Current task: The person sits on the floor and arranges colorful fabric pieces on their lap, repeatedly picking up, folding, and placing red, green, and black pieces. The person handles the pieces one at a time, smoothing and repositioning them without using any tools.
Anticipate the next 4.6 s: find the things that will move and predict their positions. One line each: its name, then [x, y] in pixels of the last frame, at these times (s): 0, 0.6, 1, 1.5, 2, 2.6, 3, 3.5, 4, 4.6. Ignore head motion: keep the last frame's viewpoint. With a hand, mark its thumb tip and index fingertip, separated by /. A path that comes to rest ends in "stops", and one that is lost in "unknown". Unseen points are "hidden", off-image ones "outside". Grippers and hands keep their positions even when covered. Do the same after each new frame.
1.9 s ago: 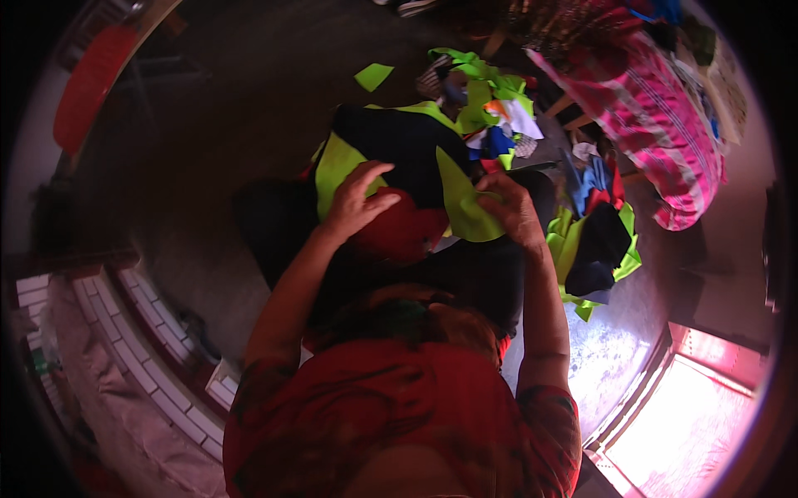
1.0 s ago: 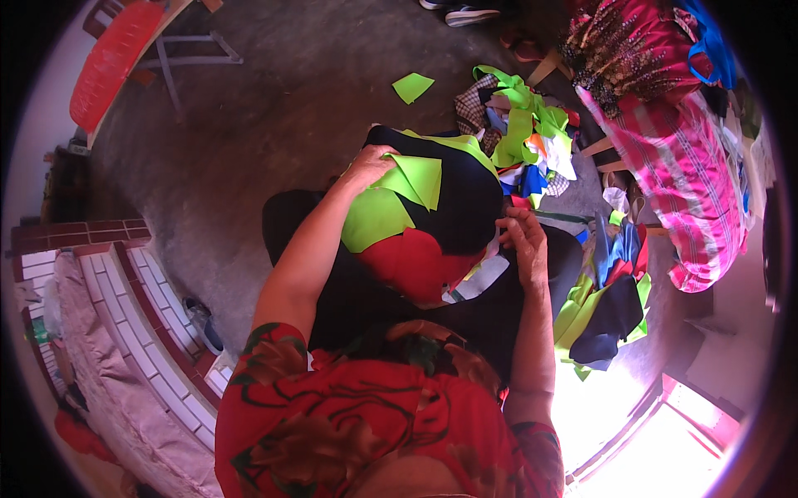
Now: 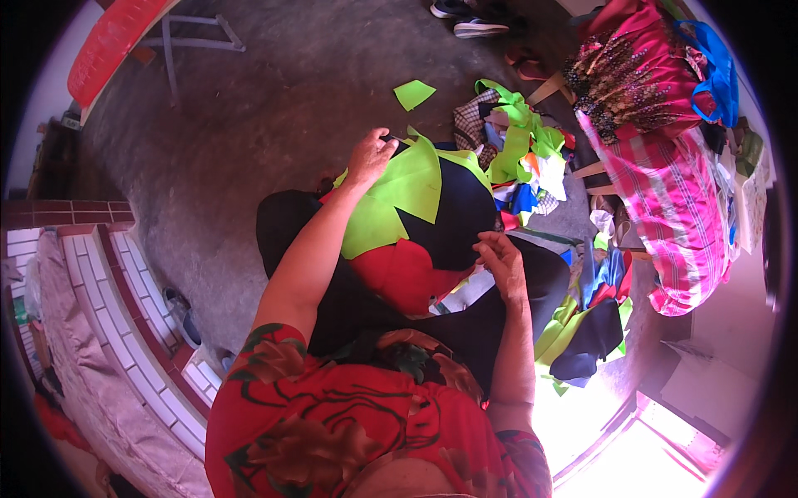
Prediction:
neon green angular fabric piece: [413, 178] [413, 182] [416, 183] [422, 192] [421, 192] [414, 187] stops
left hand: [397, 143]/[389, 133] [387, 172]/[380, 162] [384, 171]/[384, 166] [399, 201]/[403, 195] [391, 181]/[394, 165] [408, 202]/[405, 166] [406, 201]/[398, 165] [406, 201]/[394, 164] [406, 197]/[390, 162] unknown

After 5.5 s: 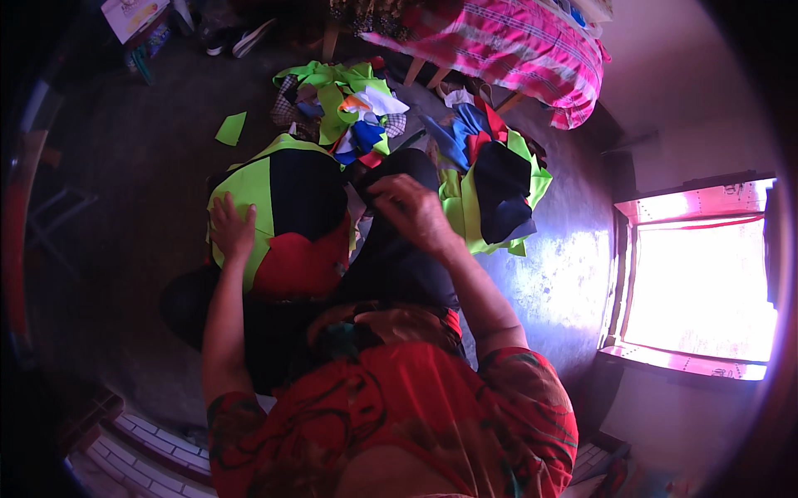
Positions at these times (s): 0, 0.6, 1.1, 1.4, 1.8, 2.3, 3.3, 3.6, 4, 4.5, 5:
wide dark navy fabric piece: [503, 184] [503, 184] [532, 177] [494, 135] [300, 201] [304, 203] [278, 205] [272, 178] [270, 192] [268, 192] [278, 187]
left hand: [251, 208]/[226, 193] [261, 217]/[243, 192] [258, 216]/[240, 191] [267, 222]/[250, 191] [271, 255]/[289, 214] [293, 250]/[289, 222] [231, 210]/[228, 198] [221, 195]/[219, 181] [219, 203]/[213, 187] [211, 205]/[204, 186] [253, 215]/[245, 186]
right hand: [382, 203]/[379, 191] [516, 182]/[532, 174] [566, 168]/[566, 167] [530, 147]/[526, 141] [340, 181]/[342, 173] [346, 188]/[343, 182] [354, 170]/[358, 145] [348, 153]/[343, 128] [337, 181]/[332, 161] [329, 181]/[325, 164] [302, 214]/[301, 183]

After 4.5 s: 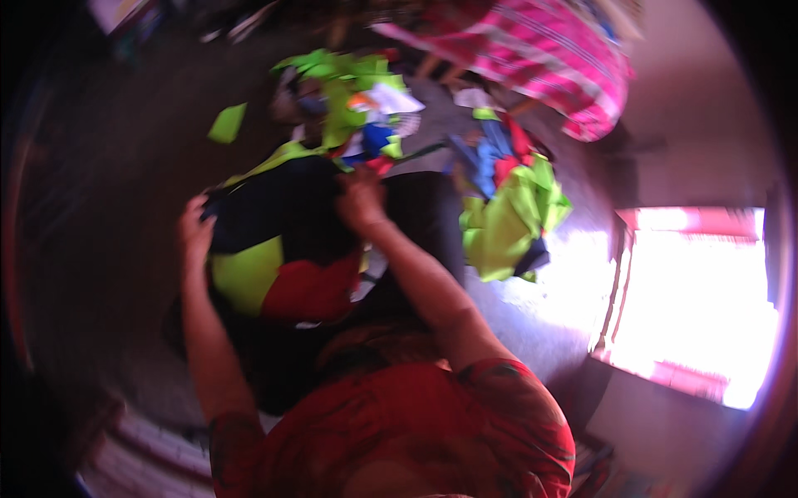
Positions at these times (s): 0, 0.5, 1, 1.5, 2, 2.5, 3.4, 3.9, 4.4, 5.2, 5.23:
long dark navy fabric piece: [532, 256] [532, 256] [532, 256] [532, 256] [532, 256] [532, 256] [532, 257] [538, 255] [574, 233] [568, 223] [563, 210]
left hand: [211, 217]/[203, 197] [258, 230]/[249, 198] [267, 232]/[254, 199] [268, 230]/[256, 198] unknown
right hand: [342, 196]/[338, 175] [312, 231]/[311, 196] [316, 231]/[314, 197] [317, 230]/[316, 197] [312, 231]/[311, 196] [356, 222]/[354, 182] [526, 253]/[538, 266] [547, 256]/[546, 259] [595, 237]/[590, 234] [588, 200]/[584, 195] [582, 199]/[578, 196]

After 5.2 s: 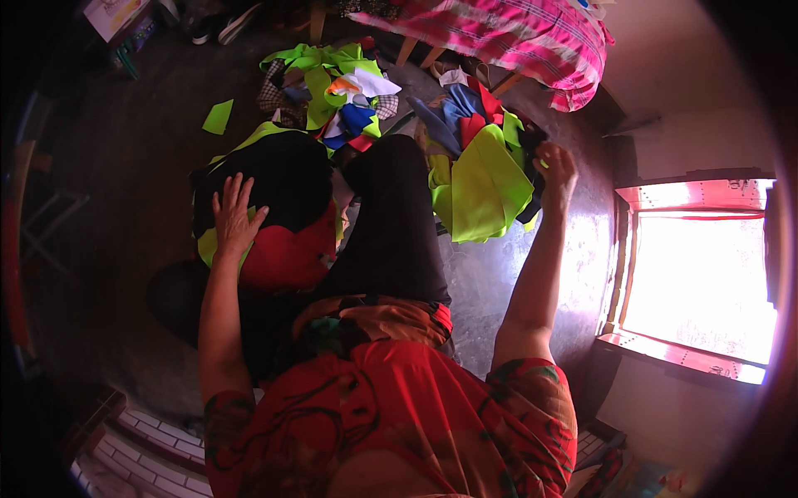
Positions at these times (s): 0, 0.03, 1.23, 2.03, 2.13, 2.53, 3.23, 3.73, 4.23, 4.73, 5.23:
long dark navy fabric piece: [531, 162] [524, 149] [493, 160] stops
neon green triangular fabric piece: hidden hidden [518, 144] [303, 209] [302, 219] [292, 219] [297, 210] stops
left hand: [262, 209]/[250, 179] [262, 209]/[250, 179] [262, 213]/[250, 182] [263, 201]/[283, 199] [273, 208]/[287, 204] [278, 213]/[277, 197] [275, 218]/[265, 192] [277, 220]/[278, 198] [275, 218]/[277, 200] stops
right hand: [562, 149]/[559, 147] [556, 150]/[553, 149] [533, 155]/[528, 153] [325, 176]/[309, 186] [318, 189]/[303, 201] [311, 212]/[308, 200] [325, 206]/[327, 184] [326, 198]/[338, 160] [329, 207]/[331, 186] [323, 211]/[322, 197] [323, 211]/[328, 191]

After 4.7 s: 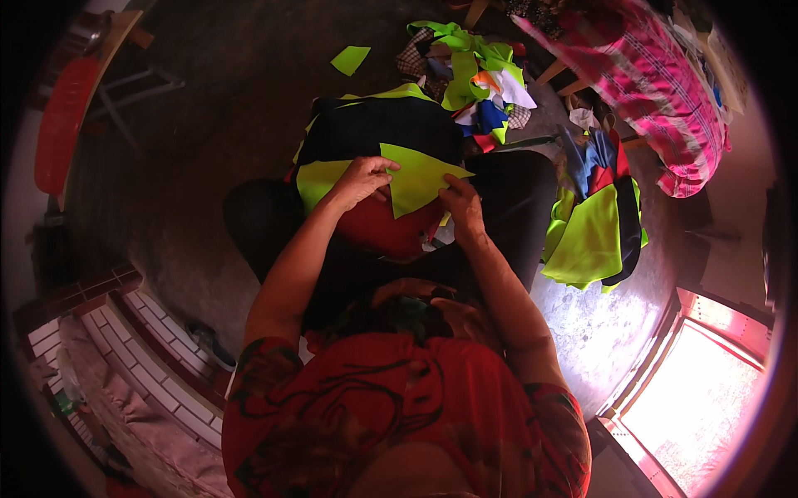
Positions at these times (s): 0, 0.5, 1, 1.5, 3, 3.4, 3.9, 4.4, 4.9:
long dark navy fabric piece: [628, 227] [628, 227] [628, 227] [628, 227] [624, 208] [658, 236] [689, 269] [709, 243] [449, 192]
left hand: [391, 178]/[398, 168] [392, 179]/[399, 168] [391, 182]/[398, 169] [386, 180]/[395, 168] [376, 170]/[381, 157] [377, 171]/[383, 157] [377, 172]/[383, 157] [382, 172]/[387, 159] [399, 209]/[410, 182]
right hand: [439, 192]/[442, 178] [437, 192]/[448, 175] [438, 185]/[458, 164] [413, 203]/[425, 163] [626, 224]/[636, 221] [675, 235]/[678, 230] [725, 272]/[725, 267] [753, 229]/[738, 222] [500, 133]/[469, 126]

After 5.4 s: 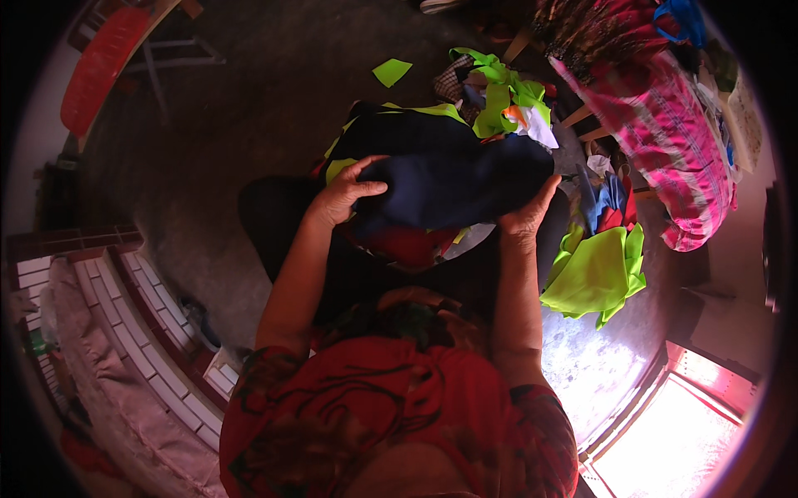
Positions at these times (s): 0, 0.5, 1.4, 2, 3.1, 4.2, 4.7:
long dark navy fabric piece: [446, 184] [411, 187] [403, 190] [398, 191] [413, 196] stops
large neon green fabric piece: [591, 274] [591, 274] [591, 274] [591, 274] [591, 274] [607, 270] [553, 219]
left hand: [388, 188]/[393, 160] [354, 186]/[351, 165] [331, 165]/[322, 159] [345, 181]/[336, 160] [359, 181]/[352, 151] [357, 166]/[353, 147] [380, 165]/[386, 159]
right hand: [552, 171]/[523, 147] [483, 174]/[486, 170] [475, 198]/[481, 184] [453, 194]/[460, 188] [563, 228]/[581, 220] [642, 272]/[636, 265] [610, 210]/[596, 189]

